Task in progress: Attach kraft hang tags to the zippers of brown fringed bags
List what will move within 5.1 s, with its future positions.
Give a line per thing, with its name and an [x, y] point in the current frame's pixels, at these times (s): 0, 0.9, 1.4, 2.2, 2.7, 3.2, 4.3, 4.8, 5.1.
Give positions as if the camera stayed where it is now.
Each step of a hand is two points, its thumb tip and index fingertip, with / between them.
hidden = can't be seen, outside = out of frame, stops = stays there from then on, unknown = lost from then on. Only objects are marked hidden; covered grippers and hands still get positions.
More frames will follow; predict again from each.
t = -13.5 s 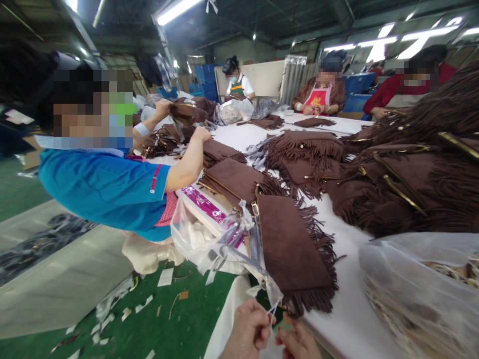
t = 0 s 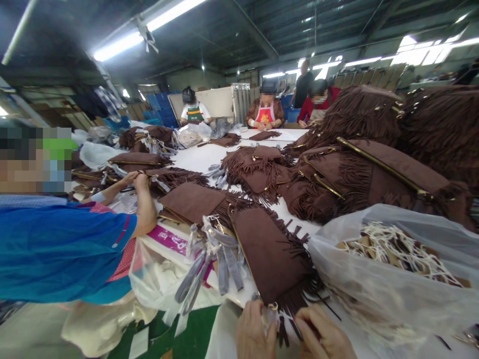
kraft hang tag with white string: hidden [292, 334] [292, 334] [292, 334] [292, 334] [292, 334] [289, 329] [289, 323] [290, 322]
plastic-wrapped zipper pull: [269, 317] [272, 305] [272, 306] [271, 308] [271, 307] [270, 307] [276, 316] [276, 312] [274, 307]
left hand: [269, 319]/[265, 308] [265, 316]/[266, 298] [264, 316]/[271, 310] [263, 313]/[270, 310] [263, 312]/[270, 311] [263, 313]/[268, 306] [264, 311]/[271, 312] stops
right hand: [297, 319]/[296, 332] [280, 291]/[279, 302] [282, 294]/[276, 302] [276, 292]/[273, 300] [270, 291]/[272, 299] [271, 292]/[272, 299] [284, 320]/[281, 321] [286, 326]/[277, 319] [281, 316]/[274, 310]

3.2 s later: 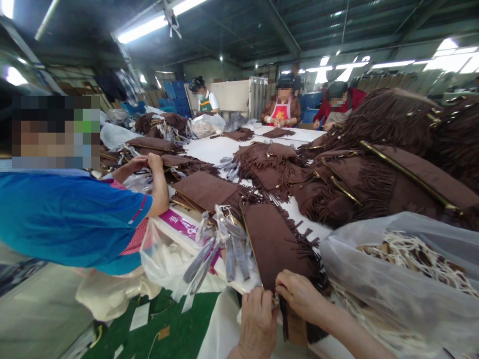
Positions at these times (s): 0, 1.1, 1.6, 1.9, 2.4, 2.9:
kraft hang tag with white string: [296, 327] [294, 322] [295, 316] stops
plastic-wrapped zipper pull: [276, 299] [280, 308] [281, 305] [279, 299] [279, 305] [279, 300]
right hand: [279, 285]/[279, 292] [290, 313]/[286, 313] [292, 319]/[282, 311] [286, 309]/[280, 302] [289, 310]/[281, 309] [294, 325]/[287, 320]

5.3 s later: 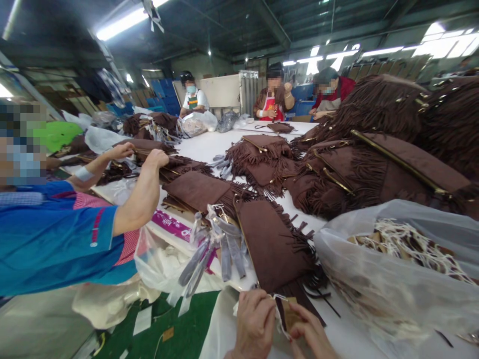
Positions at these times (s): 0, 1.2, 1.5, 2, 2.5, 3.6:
kraft hang tag with white string: [292, 314] [295, 307] [295, 304] [293, 306] [292, 306] [287, 311]
plastic-wrapped zipper pull: [276, 309] [261, 305] stops
left hand: [270, 306]/[278, 306] [271, 345]/[275, 349] [261, 317]/[255, 327] [251, 299]/[245, 307] [245, 298]/[244, 296] [258, 310]/[255, 306]
right hand: [298, 333]/[292, 328] [299, 304]/[298, 297] [299, 304]/[300, 293] [296, 309]/[293, 300] [296, 301]/[291, 308] [293, 304]/[291, 302]

